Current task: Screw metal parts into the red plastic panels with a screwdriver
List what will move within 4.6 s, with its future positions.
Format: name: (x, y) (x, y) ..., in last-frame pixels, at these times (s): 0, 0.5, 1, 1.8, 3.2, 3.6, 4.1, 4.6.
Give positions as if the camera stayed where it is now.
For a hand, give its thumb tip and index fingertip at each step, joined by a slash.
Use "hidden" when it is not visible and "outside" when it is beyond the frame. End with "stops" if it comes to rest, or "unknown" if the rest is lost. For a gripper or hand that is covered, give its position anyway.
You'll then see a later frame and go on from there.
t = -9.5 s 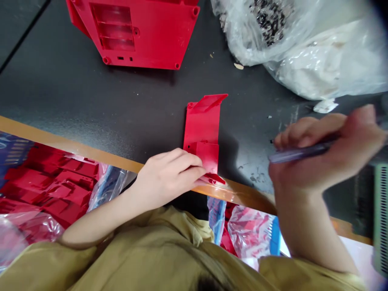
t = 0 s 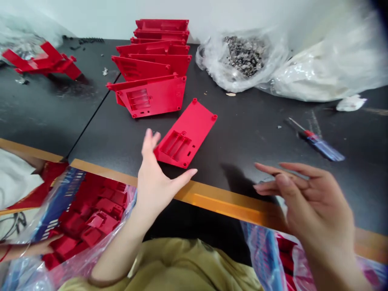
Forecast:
red plastic panel with battery compartment: (188, 136) (235, 174) (245, 176) (249, 178) (243, 179) (244, 182) (242, 187) (242, 189)
small metal contact plates: hidden hidden hidden (350, 191) (274, 132) (275, 135) (289, 151) (263, 141)
left hand: (193, 170)/(151, 130) (214, 210)/(206, 171) (207, 197)/(189, 197) (204, 161)/(203, 151) (224, 148)/(215, 157) (226, 153)/(215, 161) (229, 157)/(217, 164) (231, 154)/(217, 162)
right hand: (279, 175)/(283, 172) (296, 191)/(298, 192) (284, 157)/(285, 153) (360, 179)/(330, 160) (275, 138)/(275, 136) (281, 136)/(282, 138) (290, 123)/(281, 143) (262, 145)/(257, 142)

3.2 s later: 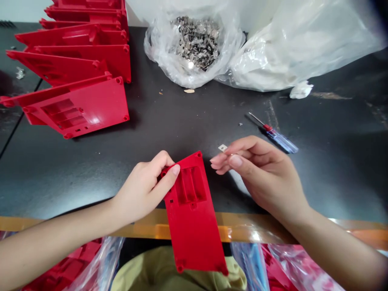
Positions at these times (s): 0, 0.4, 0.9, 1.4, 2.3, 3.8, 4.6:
red plastic panel with battery compartment: (194, 216) (195, 221) (193, 228) (194, 231) stops
small metal contact plates: (223, 149) (225, 153) (242, 170) (215, 159) (214, 171) (212, 185) (211, 169)
left hand: (178, 167)/(172, 178) (181, 174)/(172, 183) (185, 178)/(175, 186) (186, 175)/(174, 184) stops
right hand: (225, 158)/(225, 153) (231, 155)/(232, 156) (238, 137)/(234, 157) (213, 165)/(210, 158) (214, 169)/(212, 153) (214, 179)/(203, 174) (211, 165)/(208, 156)

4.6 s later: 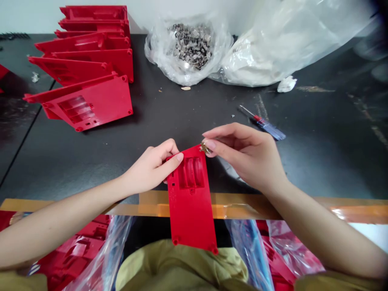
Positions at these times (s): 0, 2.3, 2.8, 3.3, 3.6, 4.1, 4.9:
red plastic panel with battery compartment: (191, 200) (192, 166) (186, 200) (182, 194) (183, 194) (184, 204) (184, 202)
small metal contact strip: hidden hidden hidden hidden hidden (192, 60) (200, 42)
left hand: (186, 155)/(175, 164) (186, 160)/(176, 161) (177, 142)/(169, 152) (181, 149)/(170, 160) stops
right hand: (205, 144)/(202, 137) outside (193, 46)/(200, 62) (189, 44)/(192, 42) (187, 52)/(190, 50) (195, 63)/(195, 58) (196, 43)/(200, 47)

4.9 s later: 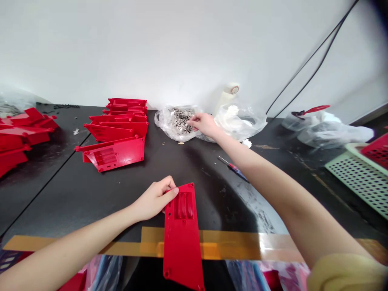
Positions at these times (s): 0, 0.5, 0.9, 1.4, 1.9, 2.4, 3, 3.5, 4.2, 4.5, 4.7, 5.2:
small metal contact strip: (190, 122) (197, 180) (198, 181) (200, 184) (201, 182) (202, 183) (192, 179) (191, 179) (195, 177) (193, 178) (193, 176) (192, 174)
right hand: (188, 122)/(190, 124) (199, 183)/(196, 178) (195, 186)/(192, 179) (194, 188)/(193, 182) (194, 185)/(200, 181) (196, 182)/(199, 181) (196, 179)/(199, 175) (192, 179)/(190, 179) (196, 174)/(196, 173) (194, 177)/(199, 176) stops

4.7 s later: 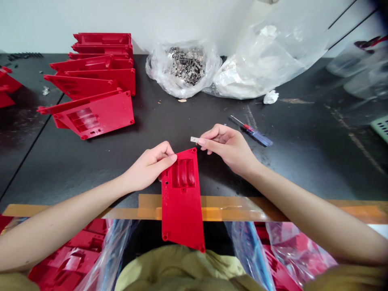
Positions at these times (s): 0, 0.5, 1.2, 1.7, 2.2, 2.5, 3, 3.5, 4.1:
right hand: (196, 141)/(205, 142) (196, 142)/(204, 142) (198, 144)/(202, 131) (198, 141)/(199, 139) (197, 140)/(199, 140) (195, 142)/(196, 140) (194, 146)/(194, 137) (194, 145)/(192, 136) (199, 132)/(196, 130)

